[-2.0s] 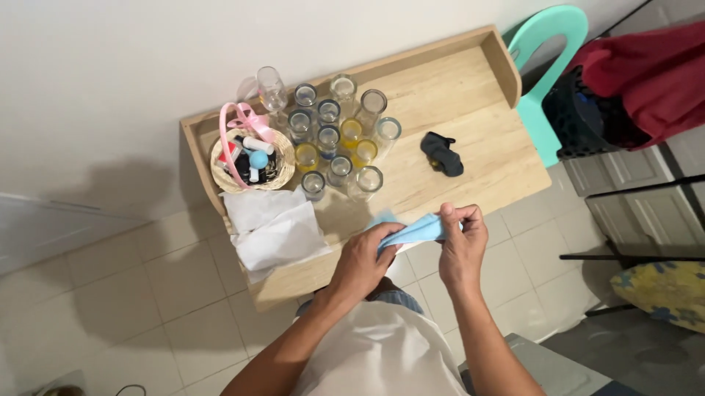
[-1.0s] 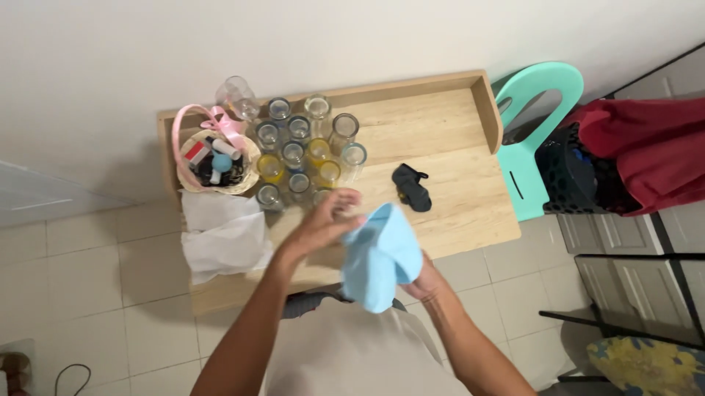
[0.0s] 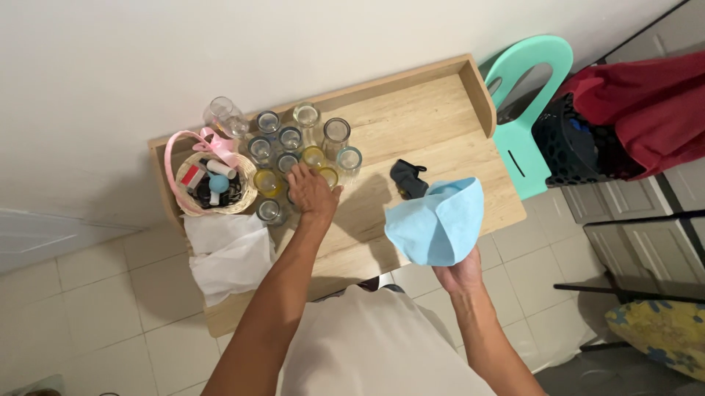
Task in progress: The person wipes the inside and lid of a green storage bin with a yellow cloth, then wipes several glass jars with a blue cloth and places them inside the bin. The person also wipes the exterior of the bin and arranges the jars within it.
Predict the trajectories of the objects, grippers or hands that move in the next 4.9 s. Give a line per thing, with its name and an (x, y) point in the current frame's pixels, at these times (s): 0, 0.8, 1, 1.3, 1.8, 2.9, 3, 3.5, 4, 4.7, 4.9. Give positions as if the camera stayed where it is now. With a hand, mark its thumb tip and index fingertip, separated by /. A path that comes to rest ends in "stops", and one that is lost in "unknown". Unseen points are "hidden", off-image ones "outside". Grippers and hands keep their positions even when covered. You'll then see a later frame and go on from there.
light blue cloth: (437, 223) (427, 195) (413, 194) (344, 184) (328, 188) (340, 174) (343, 176) (353, 212) (389, 208) (386, 222) (381, 233)
yellow patterned glass: (326, 178) (336, 192) (339, 194) hidden hidden (364, 221) (368, 213) (327, 172) (350, 210) (347, 218) (353, 217)
left hand: (342, 188)/(310, 175) (335, 199)/(317, 176) (333, 201)/(322, 170) (359, 213)/(348, 190) (338, 194)/(336, 173) (352, 199)/(357, 193) (350, 195)/(357, 192) (294, 163)/(337, 160) (332, 181)/(353, 184) (333, 201)/(341, 183) (351, 211)/(345, 203)
right hand: (461, 218)/(441, 200) (437, 212)/(438, 184) (394, 234)/(409, 192) (370, 165)/(350, 161) (351, 190)/(349, 157) (384, 158)/(363, 169) (384, 160)/(363, 162) (356, 249)/(351, 223) (386, 227)/(366, 218) (367, 244)/(359, 228) (371, 233)/(365, 224)

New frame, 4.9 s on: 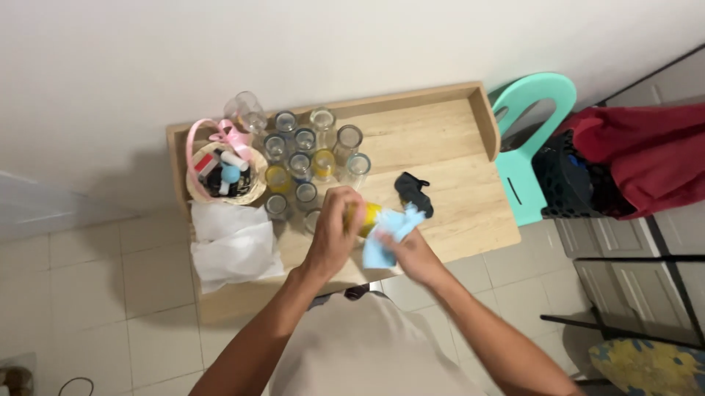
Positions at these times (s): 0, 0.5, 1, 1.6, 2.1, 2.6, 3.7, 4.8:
light blue cloth: (391, 234) (472, 294) outside outside outside outside outside outside
yellow patterned glass: (366, 217) (431, 302) outside hidden hidden hidden hidden hidden
left hand: (367, 209)/(361, 201) (437, 330)/(441, 275) outside outside outside outside outside outside
right hand: (382, 233)/(377, 225) (482, 295)/(457, 284) outside outside outside outside outside outside

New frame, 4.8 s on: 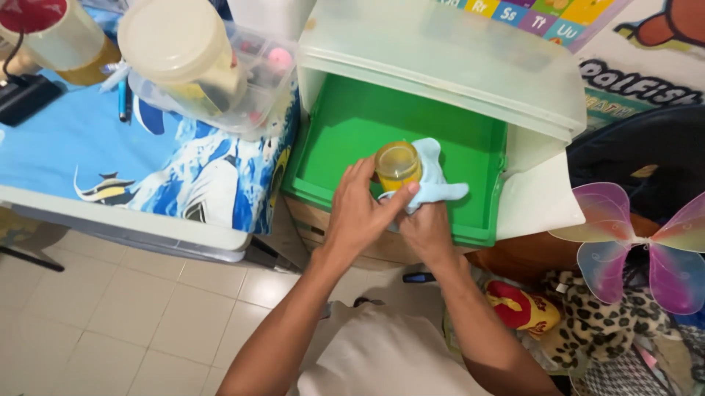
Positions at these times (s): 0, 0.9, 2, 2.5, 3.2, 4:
light blue cloth: (431, 178) (451, 170) (305, 393) outside outside outside
yellow patterned glass: (399, 168) hidden (340, 96) stops
left hand: (414, 188)/(390, 153) (373, 80)/(364, 76) outside/(246, 390) outside outside outside
right hand: (390, 197)/(406, 169) (474, 169)/(456, 159) (316, 321)/(280, 300) outside outside outside

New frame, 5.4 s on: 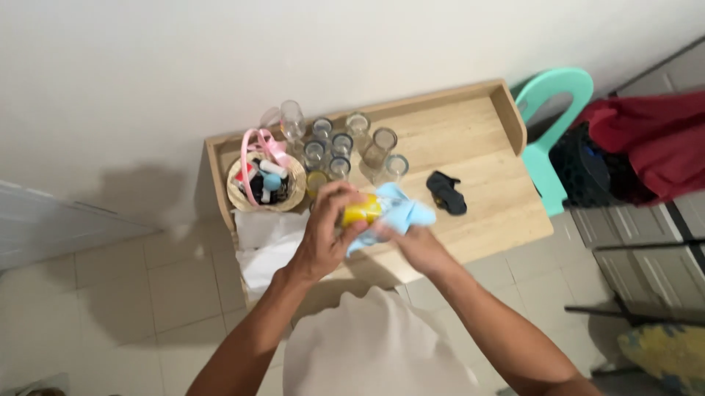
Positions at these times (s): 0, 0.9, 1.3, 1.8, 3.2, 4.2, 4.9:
light blue cloth: (397, 216) outside outside outside outside outside (445, 339)
yellow patterned glass: (361, 210) outside outside outside outside hidden hidden
left hand: (366, 220)/(359, 192) (461, 361)/(477, 368) outside outside outside outside (334, 196)/(317, 174)
right hand: (378, 224)/(379, 210) outside/(499, 372) outside outside outside outside (499, 372)/(474, 329)

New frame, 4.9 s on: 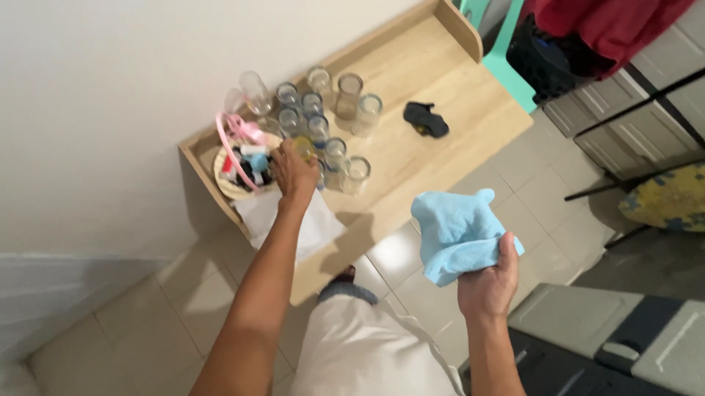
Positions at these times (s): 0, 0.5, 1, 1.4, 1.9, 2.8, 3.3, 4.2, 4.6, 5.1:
light blue cloth: (459, 233) (435, 192) (453, 201) (560, 299) outside outside outside outside outside outside
yellow patterned glass: (303, 148) (301, 145) (350, 176) (473, 250) outside outside outside outside outside outside
left hand: (316, 155)/(293, 140) (312, 149)/(287, 135) (332, 170)/(323, 149) (451, 223)/(479, 230) outside outside outside outside outside outside
right hand: (514, 239)/(482, 215) (485, 181)/(453, 173) (507, 199)/(473, 183) (620, 366)/(585, 298) outside outside outside outside outside outside

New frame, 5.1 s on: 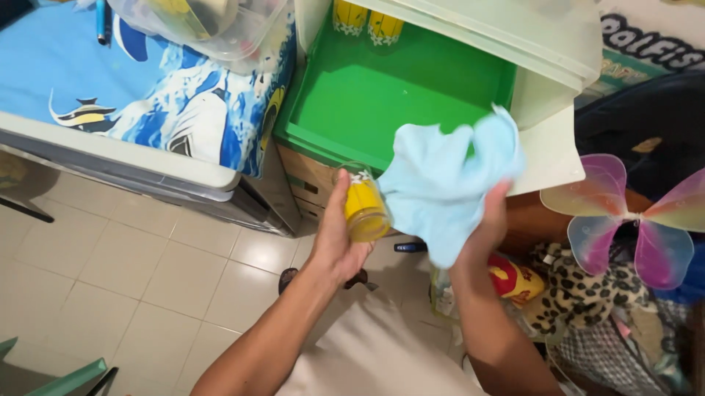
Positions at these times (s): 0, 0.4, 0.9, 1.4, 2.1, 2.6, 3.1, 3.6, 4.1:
light blue cloth: (449, 185) (404, 170) (492, 172) (484, 171) (486, 174) (447, 183) (264, 290) outside outside
yellow patterned glass: (362, 204) (397, 210) (416, 88) (425, 54) (432, 49) (418, 42) (418, 42) hidden hidden
left hand: (347, 175)/(380, 180) (389, 169)/(409, 160) (427, 114)/(401, 54) (423, 49)/(439, 18) (444, 24)/(439, 17) (437, 89)/(409, 54) (240, 326)/(249, 312) outside outside
right hand: (493, 185)/(470, 150) (433, 173)/(429, 160) (558, 176)/(549, 151) (542, 170)/(523, 155) (548, 168)/(527, 152) (503, 170)/(479, 150) (296, 253)/(255, 265) outside outside

